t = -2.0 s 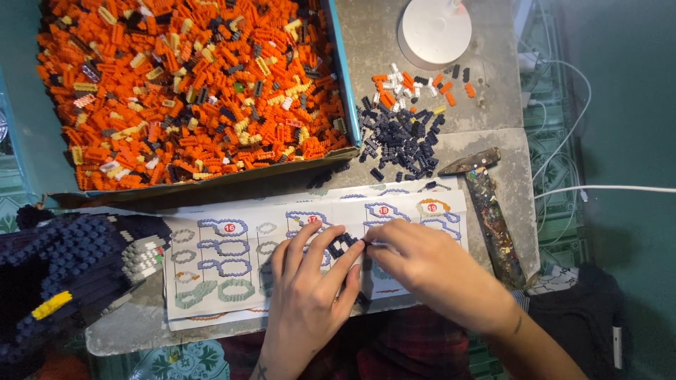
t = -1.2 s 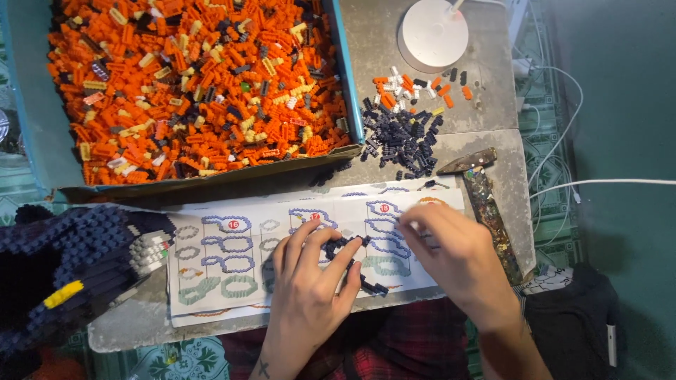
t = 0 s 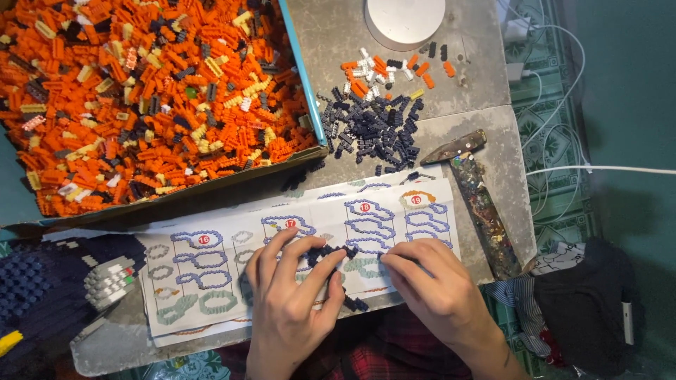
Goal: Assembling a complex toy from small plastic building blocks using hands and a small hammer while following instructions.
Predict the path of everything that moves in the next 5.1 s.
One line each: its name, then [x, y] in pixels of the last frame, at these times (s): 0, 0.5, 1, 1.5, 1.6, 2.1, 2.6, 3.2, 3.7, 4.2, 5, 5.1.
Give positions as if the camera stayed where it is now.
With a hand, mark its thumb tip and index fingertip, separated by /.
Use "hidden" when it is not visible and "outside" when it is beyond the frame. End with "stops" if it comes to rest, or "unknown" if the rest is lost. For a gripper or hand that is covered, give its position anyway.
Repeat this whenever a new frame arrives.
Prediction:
small dark navy block: [381, 256] [395, 191] stops
small dark navy block: hidden hidden hidden [369, 251] [362, 255] [354, 255] [356, 255] [353, 256] [353, 256] [352, 257] hidden hidden
right hand: [388, 267]/[387, 259] [393, 203]/[398, 193] [386, 229]/[384, 220] [381, 266]/[376, 255] [377, 271]/[372, 259] [370, 271]/[366, 261] [370, 264]/[367, 257] [361, 267]/[364, 259] [366, 268]/[363, 260] [362, 267]/[363, 260] [450, 223]/[455, 186] [462, 217]/[480, 170]

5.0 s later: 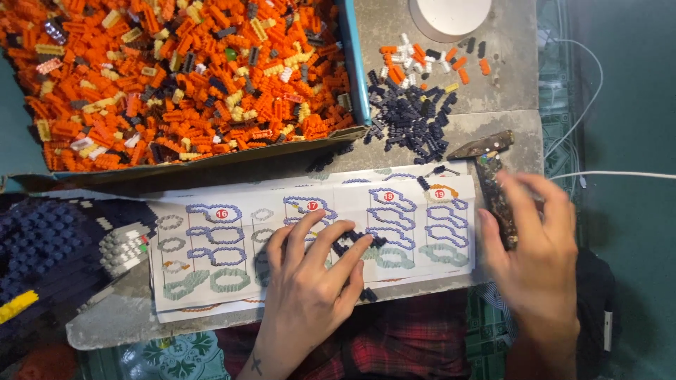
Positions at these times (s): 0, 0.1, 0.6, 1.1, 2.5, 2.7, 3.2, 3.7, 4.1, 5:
small paint-speckled hammer: [494, 190] [494, 191] [443, 234] [421, 260] [516, 177] stops
small dark navy block: [423, 183] [423, 183] [423, 183] [423, 183] [425, 174] [426, 173] [395, 229] [381, 231] stops
left hand: [357, 265]/[367, 239] [365, 267]/[367, 237] [371, 267]/[358, 229] [368, 267]/[359, 228] [365, 257]/[356, 229] [364, 258]/[359, 230] [367, 260]/[363, 231] stops
right hand: [472, 220]/[483, 183] [482, 215]/[505, 170] [475, 260]/[463, 231] [450, 290]/[423, 248] [423, 192]/[425, 179] [427, 187]/[427, 174] [401, 237]/[403, 228] [391, 238]/[389, 233] stops

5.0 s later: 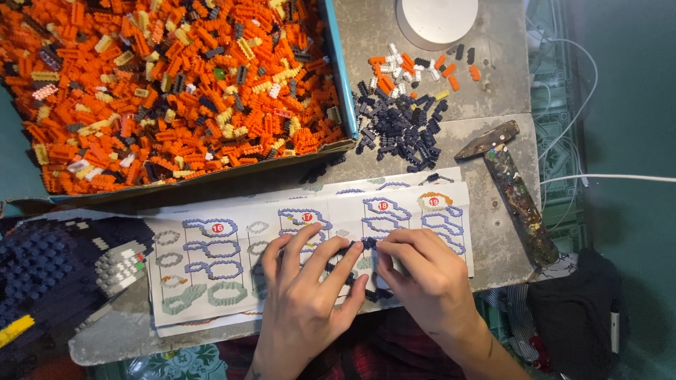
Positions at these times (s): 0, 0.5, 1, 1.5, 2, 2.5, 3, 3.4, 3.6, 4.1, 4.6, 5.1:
small dark navy block: hidden hidden hidden hidden [425, 162] [425, 232] [415, 231] [380, 239] [379, 239] [376, 239] [378, 241] [445, 232]
left hand: [364, 273]/[359, 247] [364, 272]/[359, 247] [365, 272]/[360, 248] [363, 272]/[358, 246] [330, 270]/[328, 242] [344, 264]/[343, 236] [358, 274]/[360, 240] [358, 273]/[362, 243] [358, 272]/[362, 242] [358, 273]/[361, 243] [360, 272]/[354, 235] [348, 264]/[350, 244]
right hand: [383, 248]/[382, 246] [393, 253]/[387, 241] [385, 284]/[379, 275] [404, 253]/[395, 242] [434, 165]/[437, 155] [427, 243]/[430, 238] [418, 241]/[419, 231] [392, 245]/[389, 238] [387, 245]/[386, 237] [386, 243]/[385, 240] [388, 242]/[385, 242] [445, 240]/[446, 227]

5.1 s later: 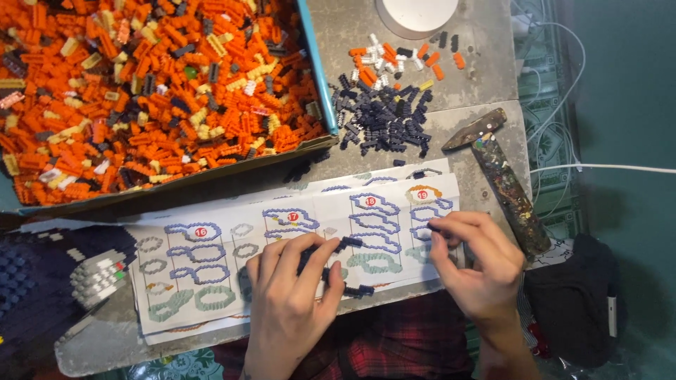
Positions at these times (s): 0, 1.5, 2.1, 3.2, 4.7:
small dark navy block: [432, 226] [359, 239] [357, 239] hidden hidden
right hand: [433, 234]/[433, 221] [369, 240]/[368, 234] [370, 242]/[366, 241] [373, 263]/[358, 239] [350, 263]/[350, 256]

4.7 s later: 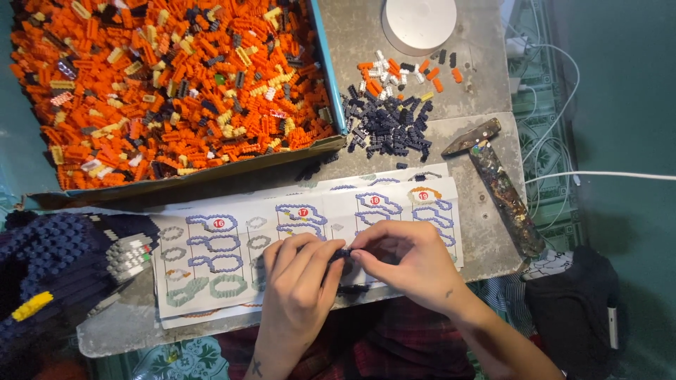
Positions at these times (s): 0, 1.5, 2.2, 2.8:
small paint-speckled hammer: [496, 176] [478, 199] [401, 257] [502, 168]
right hand: [353, 256]/[354, 250] [487, 245]/[478, 197] [437, 288]/[399, 245] [501, 204]/[506, 161]

